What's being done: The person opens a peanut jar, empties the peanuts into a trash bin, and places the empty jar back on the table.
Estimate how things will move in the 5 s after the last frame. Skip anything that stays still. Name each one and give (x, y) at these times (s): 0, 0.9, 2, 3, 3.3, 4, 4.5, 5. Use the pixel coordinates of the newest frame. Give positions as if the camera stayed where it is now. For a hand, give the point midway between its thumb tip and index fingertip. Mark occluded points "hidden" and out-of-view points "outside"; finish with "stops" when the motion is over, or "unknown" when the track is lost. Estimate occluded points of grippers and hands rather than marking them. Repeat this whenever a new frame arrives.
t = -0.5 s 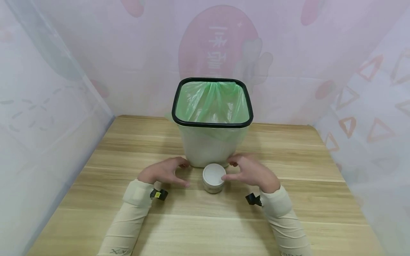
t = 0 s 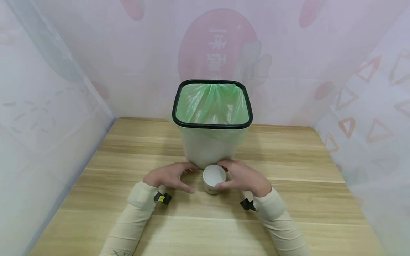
clear plastic peanut jar: (213, 188) (213, 188) (210, 184) (208, 179) stops
left hand: (191, 180) (207, 182) (211, 181) (211, 178) stops

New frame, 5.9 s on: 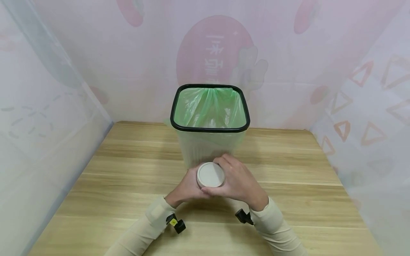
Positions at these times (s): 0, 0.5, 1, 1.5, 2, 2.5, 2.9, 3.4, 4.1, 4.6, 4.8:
clear plastic peanut jar: (208, 181) (207, 182) (208, 184) (208, 188) (208, 192) (208, 187) (208, 180) (208, 180) (210, 183) (211, 187) (212, 187)
round white jar lid: (211, 175) (211, 176) (210, 179) (210, 182) (209, 187) (210, 181) (211, 174) (210, 174) (212, 177) (214, 181) (214, 182)
left hand: (209, 180) (209, 181) (210, 184) (211, 189) (209, 195) (211, 186) (210, 178) (209, 177) (211, 180) (214, 186) (215, 186)
right hand: (203, 177) (203, 179) (202, 182) (203, 185) (202, 190) (203, 181) (205, 174) (204, 176) (205, 178) (207, 183) (207, 184)

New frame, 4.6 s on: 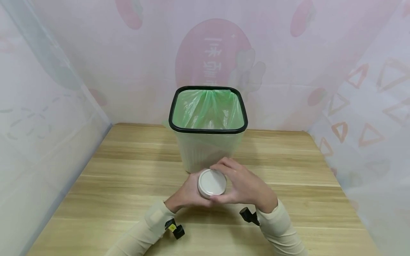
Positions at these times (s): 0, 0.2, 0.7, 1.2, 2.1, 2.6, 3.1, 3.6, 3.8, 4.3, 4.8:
left hand: (212, 187) (213, 188) (211, 183) (209, 180) (211, 183) (213, 188) (214, 190) (208, 179) stops
right hand: (205, 184) (205, 185) (205, 179) (204, 179) (204, 182) (205, 185) (204, 187) (205, 174) (204, 177) stops

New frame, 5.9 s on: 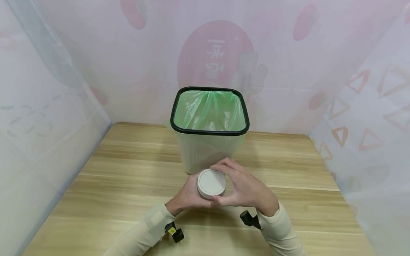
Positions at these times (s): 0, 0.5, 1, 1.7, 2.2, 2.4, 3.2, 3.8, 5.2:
clear plastic peanut jar: (209, 188) (208, 184) (209, 186) (209, 186) (209, 186) (209, 186) (206, 183) (205, 180) (204, 176)
round white jar lid: (211, 182) (210, 179) (212, 180) (213, 181) (213, 181) (214, 181) (216, 179) (218, 177) (230, 172)
left hand: (213, 186) (210, 182) (210, 183) (211, 184) (212, 185) (212, 185) (210, 183) (209, 181) (207, 178)

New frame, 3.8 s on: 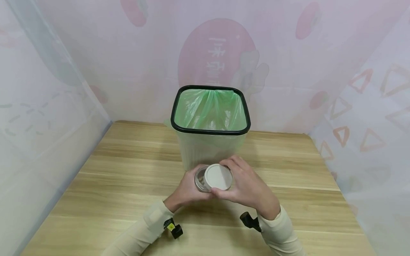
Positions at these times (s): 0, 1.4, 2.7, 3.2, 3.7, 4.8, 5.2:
round white jar lid: (218, 177) (230, 172) (230, 173) (229, 174) (223, 179) (215, 189) (215, 190)
right hand: (210, 178) (223, 172) (223, 173) (221, 175) (217, 181) (208, 189) (208, 190)

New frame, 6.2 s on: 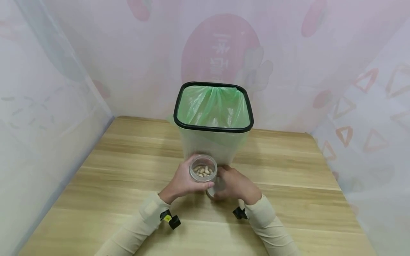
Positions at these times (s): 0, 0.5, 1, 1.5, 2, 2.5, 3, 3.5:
clear plastic peanut jar: (203, 170) (199, 166) (196, 163) (192, 161) (188, 159) (180, 157) (168, 151) (161, 145)
left hand: (207, 171) (203, 167) (200, 165) (197, 162) (193, 159) (185, 156) (173, 151) (167, 145)
right hand: (209, 183) (217, 169) (223, 160) (230, 157) (238, 154) (246, 150) (254, 135) (253, 124)

